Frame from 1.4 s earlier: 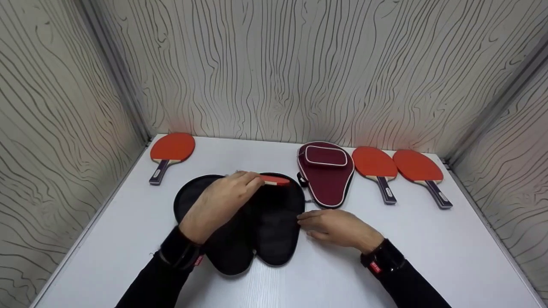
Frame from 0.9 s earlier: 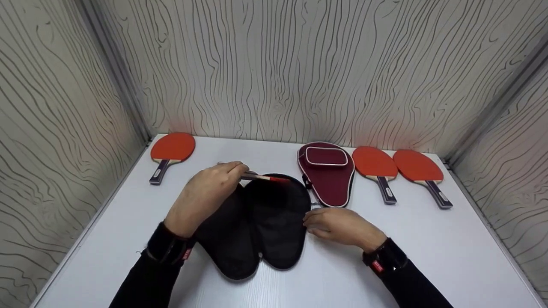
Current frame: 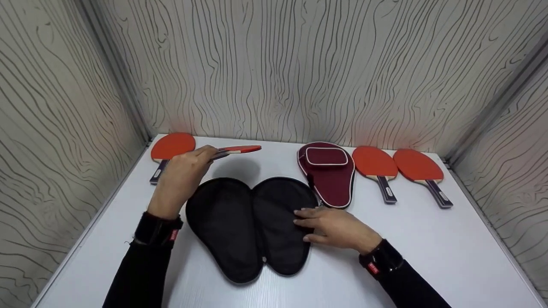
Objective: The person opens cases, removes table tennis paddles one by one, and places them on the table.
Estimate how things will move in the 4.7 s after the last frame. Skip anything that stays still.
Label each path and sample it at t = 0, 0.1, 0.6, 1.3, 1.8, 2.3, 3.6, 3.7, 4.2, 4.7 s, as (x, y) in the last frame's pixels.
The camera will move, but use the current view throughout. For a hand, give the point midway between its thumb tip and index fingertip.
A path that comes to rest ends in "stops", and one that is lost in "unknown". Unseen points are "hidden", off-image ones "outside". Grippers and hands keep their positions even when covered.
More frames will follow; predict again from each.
red table tennis paddle: (235, 151) (231, 151) (218, 152) stops
black paddle case with white trim: (255, 227) (255, 227) (255, 227) (255, 227) (255, 227) (255, 227) (256, 226) (257, 226) (262, 224) (270, 223)
left hand: (222, 165) (219, 165) (214, 165) (210, 176) (203, 181) (196, 187) (215, 184) (219, 181) (236, 172) (258, 181)

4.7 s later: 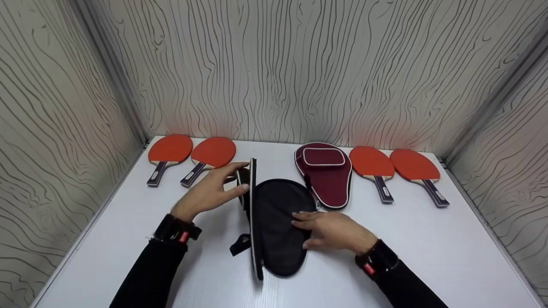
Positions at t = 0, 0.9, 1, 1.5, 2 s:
black paddle case with white trim: (267, 224) (264, 228) (262, 228) (258, 230) (256, 229)
left hand: (255, 182) (266, 201) (265, 201) (267, 208) (281, 249)

